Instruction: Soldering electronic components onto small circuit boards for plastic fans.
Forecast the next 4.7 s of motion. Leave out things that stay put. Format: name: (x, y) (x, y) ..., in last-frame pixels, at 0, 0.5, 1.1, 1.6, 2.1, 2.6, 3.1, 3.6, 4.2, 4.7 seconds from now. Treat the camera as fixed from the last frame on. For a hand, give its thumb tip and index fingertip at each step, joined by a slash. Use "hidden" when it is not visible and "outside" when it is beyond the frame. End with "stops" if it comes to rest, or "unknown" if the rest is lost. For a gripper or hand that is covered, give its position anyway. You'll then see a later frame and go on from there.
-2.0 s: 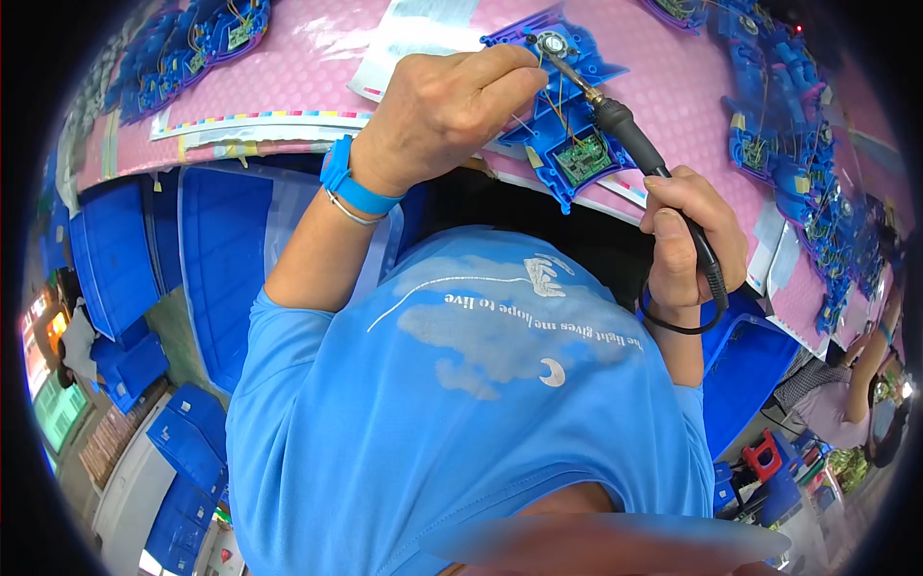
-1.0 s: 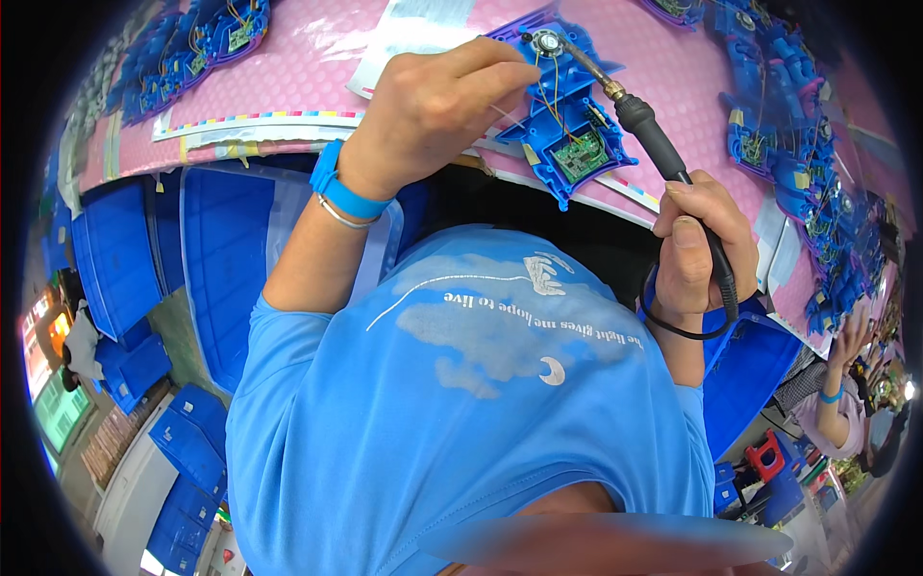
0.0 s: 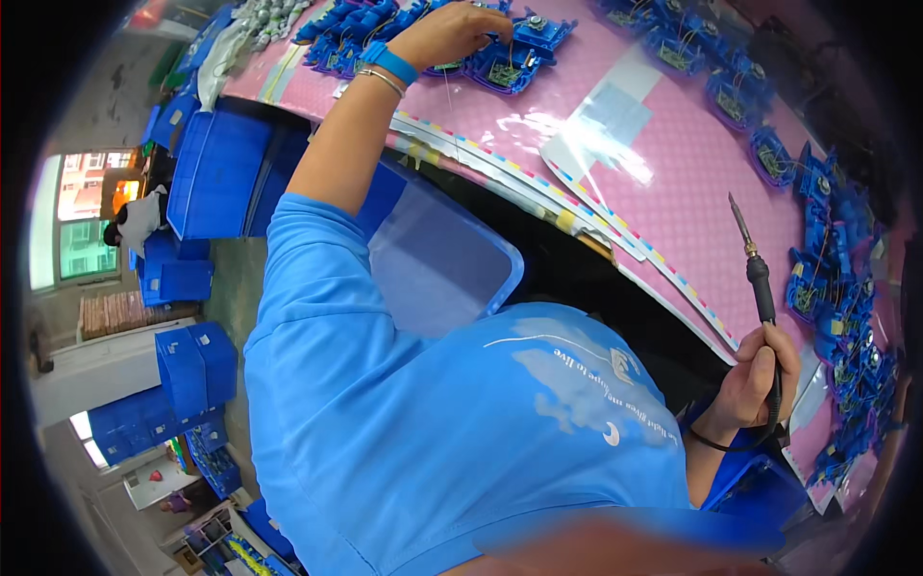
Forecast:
black soldering iron: (761, 291) (780, 297) (813, 329) (808, 315) (810, 320) (786, 298) (780, 298) (759, 251) (765, 259) (753, 237)
thin solder wire: (450, 108) hidden hidden (603, 200) (618, 171) (649, 205) (682, 246) (680, 237) (639, 230) (695, 263)
blue fan housing with circuit board: (516, 55) (485, 42) stops
blue fan housing with circuit board: (772, 156) (772, 156) (772, 156) (766, 151) (766, 158) (753, 276) (731, 273) (706, 242) (698, 238) (698, 238)
left hand: (490, 41)/(497, 40) outside (746, 180)/(760, 161) (729, 148)/(744, 139) (723, 144)/(741, 144) (664, 287)/(715, 294) (692, 251)/(705, 245) (677, 214)/(696, 200) (597, 201)/(631, 187) (681, 268)/(694, 249)
right hand: (763, 355)/(770, 324) (771, 354)/(779, 329) (795, 380)/(806, 355) (793, 364)/(805, 340) (795, 367)/(806, 345) (746, 332)/(770, 312) (735, 314)/(763, 300) (717, 284)/(739, 265) (717, 288)/(742, 280) (711, 277)/(743, 274)

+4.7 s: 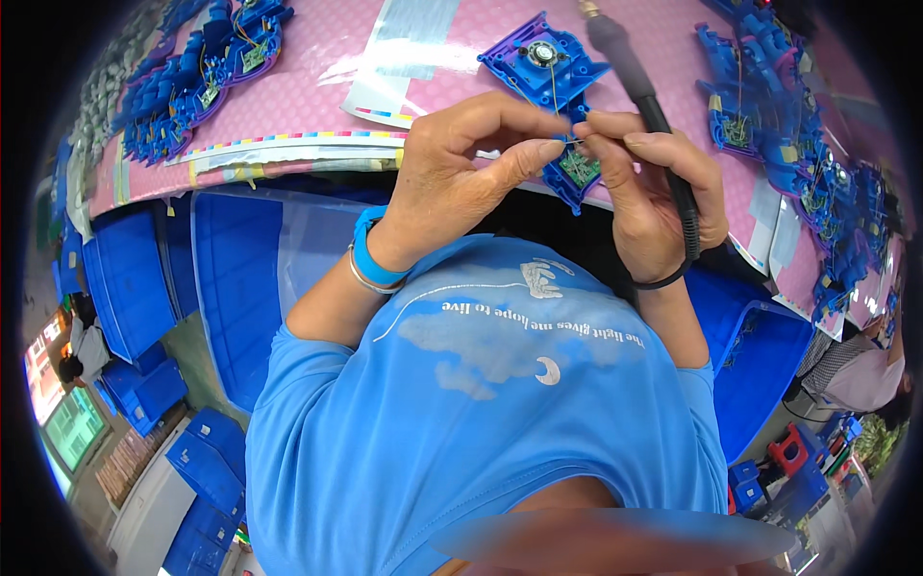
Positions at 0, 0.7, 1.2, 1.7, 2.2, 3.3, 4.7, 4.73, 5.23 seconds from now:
black soldering iron: (632, 79) (620, 148) (613, 145) (618, 142) (598, 128) (608, 129) (608, 129) (608, 129) (631, 135)
thin solder wire: (568, 140) (507, 76) (508, 79) (496, 74) (494, 77) (506, 137) (514, 111) (514, 111) (526, 124)
left hand: (554, 152)/(561, 123) (492, 99)/(486, 93) (496, 101)/(491, 95) (483, 95)/(476, 89) (481, 94)/(476, 89) (480, 138)/(487, 122) (500, 98)/(498, 87) (499, 98)/(498, 87) (508, 110)/(524, 96)
right hand: (598, 146)/(636, 128) (636, 228)/(641, 199) (631, 222)/(634, 192) (648, 225)/(648, 193) (633, 200)/(625, 171) (649, 207)/(644, 167) (652, 210)/(644, 168) (653, 210)/(644, 169) (665, 218)/(662, 186)

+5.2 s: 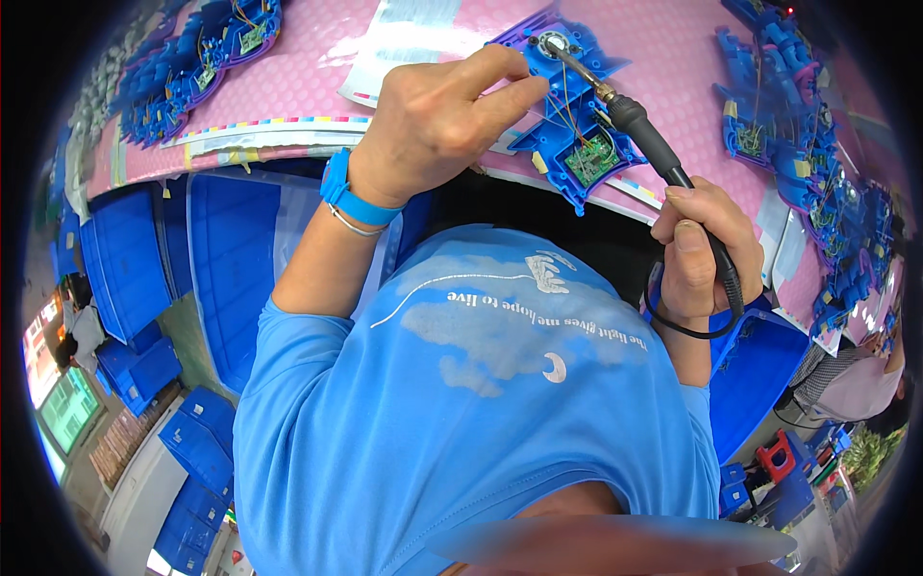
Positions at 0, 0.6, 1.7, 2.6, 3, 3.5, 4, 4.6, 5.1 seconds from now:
black soldering iron: (645, 137) (636, 138) (654, 140) (702, 145) (693, 124) (850, 184) (817, 111) (700, 104) (734, 118)
thin solder wire: (534, 117) (542, 110) (552, 134) hidden hidden (521, 163) (550, 115) hidden hidden
blue fan housing with circuit board: (567, 109) (568, 111) (570, 113) (340, 6) outside stops
blue fan housing with circuit board: (746, 108) (746, 108) (746, 108) (746, 108) (746, 108) (746, 108) (722, 94) (564, 119) (600, 116)
blue fan housing with circuit board: hidden hidden hidden hidden hidden (795, 143) (781, 135) (656, 110) (670, 101)
left hand: (516, 101)/(534, 87) (534, 100)/(551, 77) (535, 120)/(559, 100) (295, 8)/outside (291, 4)/outside (691, 47)/(745, 68) (677, 75)/(713, 87) (495, 114)/(544, 108) (514, 73)/(572, 60)
right hand: (674, 226)/(672, 194) (671, 222)/(666, 179) (684, 228)/(682, 193) (731, 234)/(728, 194) (695, 207)/(698, 185) (830, 173)/(847, 166) (788, 137)/(801, 115) (635, 187)/(685, 148) (673, 168)/(712, 148)

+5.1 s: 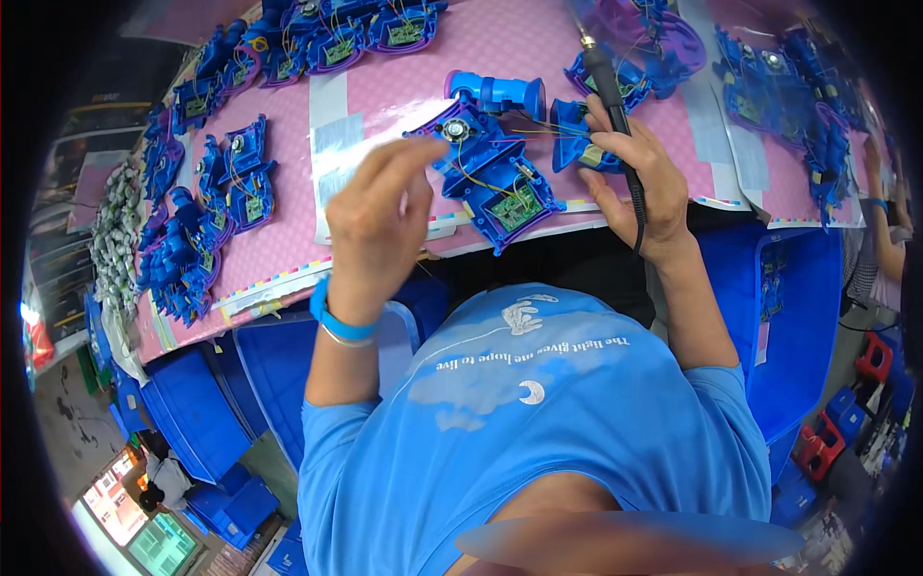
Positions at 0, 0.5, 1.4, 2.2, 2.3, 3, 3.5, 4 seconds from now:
black soldering iron: (607, 89) (628, 101) (539, 122) (534, 183) (534, 183) (519, 185) (532, 180) (501, 179)
thin solder wire: hidden (495, 53) (443, 195) (421, 166) stops
blue fan housing with circuit board: (545, 118) (563, 112) stops
left hand: (421, 175)/(448, 143) (499, 65)/(510, 50) (443, 201)/(443, 174) (419, 178)/(404, 140) (420, 178)/(403, 139) (420, 182)/(404, 143) (412, 184)/(393, 144) (409, 183)/(389, 144)
right hand: (592, 167)/(599, 132) (595, 166)/(614, 139) (513, 250)/(532, 181) (580, 247)/(568, 221) (579, 249)/(568, 223) (567, 241)/(553, 209) (586, 249)/(574, 220) (556, 225)/(539, 194)

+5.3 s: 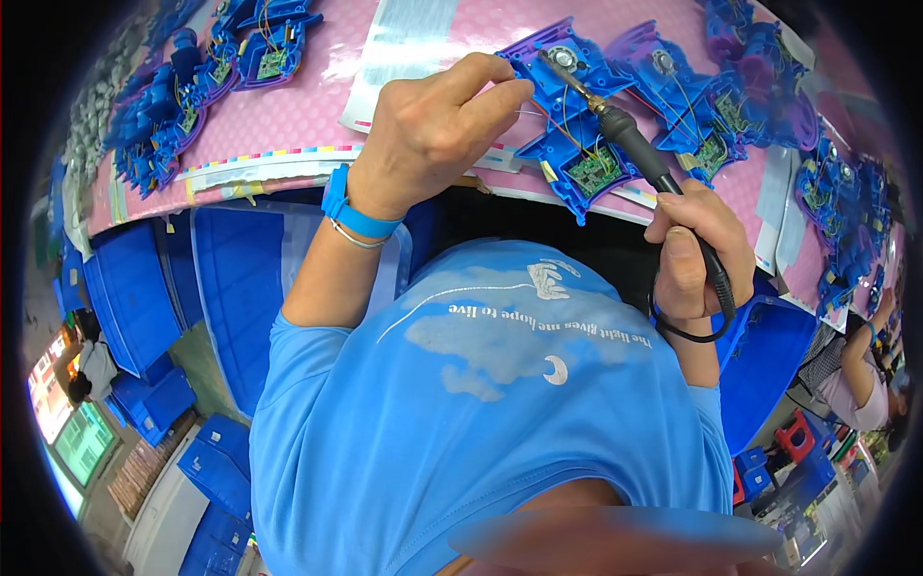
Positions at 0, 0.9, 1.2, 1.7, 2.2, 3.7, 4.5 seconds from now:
black soldering iron: (635, 147) (622, 140) (624, 141) (635, 147) (651, 155) (666, 154) (755, 152)
thin solder wire: (531, 112) (523, 114) (523, 111) (512, 117) (531, 133) (544, 130) (503, 152)
left hand: (505, 107)/(522, 89) (505, 103)/(517, 88) (508, 102)/(518, 86) (502, 110)/(515, 90) (528, 127)/(540, 107) (536, 110)/(547, 91) (522, 167)/(547, 135)
right hand: (664, 231)/(666, 198) (654, 220)/(655, 187) (657, 224)/(660, 191) (666, 230)/(667, 200) (678, 241)/(678, 207) (695, 245)/(697, 212) (773, 257)/(760, 199)

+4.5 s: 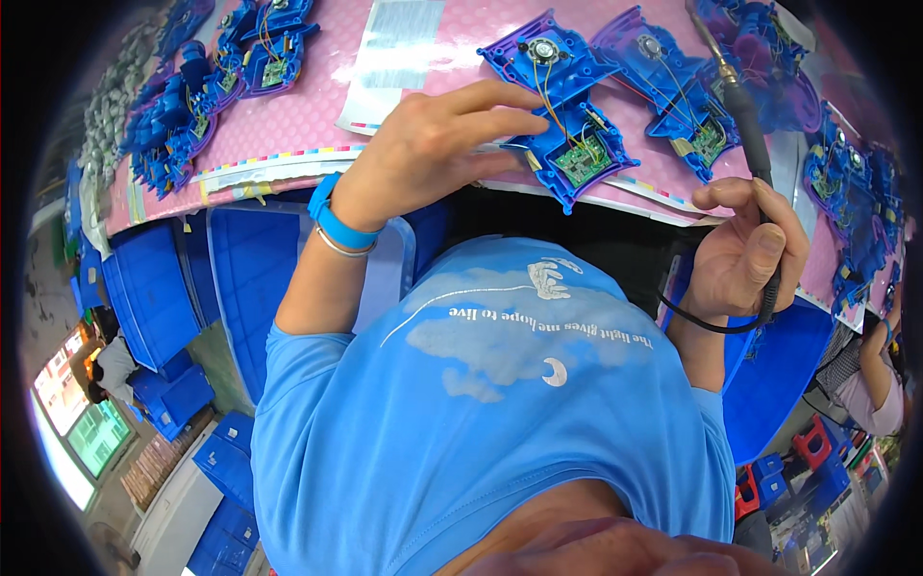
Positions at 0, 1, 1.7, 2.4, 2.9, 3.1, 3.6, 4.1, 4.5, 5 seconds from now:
black soldering iron: (748, 130) (761, 157) (758, 122) (653, 119) (616, 154) (606, 151) (595, 151) (601, 147) (607, 140) (584, 127)
thin solder wire: (493, 147) hidden hidden (482, 76) (484, 78) (485, 75) (485, 77) (489, 76) (476, 83) (475, 79)
blue fan housing with circuit board: (557, 111) (218, 63) (241, 65) stops
blue fan housing with circuit board: (671, 94) (671, 94) (669, 92) (551, 97) stops
left hand: (514, 160)/(536, 127) (231, 58)/(247, 36) (618, 94)/(632, 82) (474, 112)/(474, 68) (477, 94)/(464, 52) (471, 96)/(462, 53) (471, 96)/(466, 56) (483, 89)/(470, 51) (466, 95)/(452, 55) (464, 94)/(449, 55)
right hand: (775, 241)/(760, 180) (778, 248)/(767, 200) (699, 166)/(736, 140) (614, 205)/(642, 168) (637, 235)/(637, 205) (632, 226)/(628, 194) (624, 227)/(620, 195) (627, 219)/(627, 194) (648, 216)/(642, 188) (633, 193)/(622, 155)

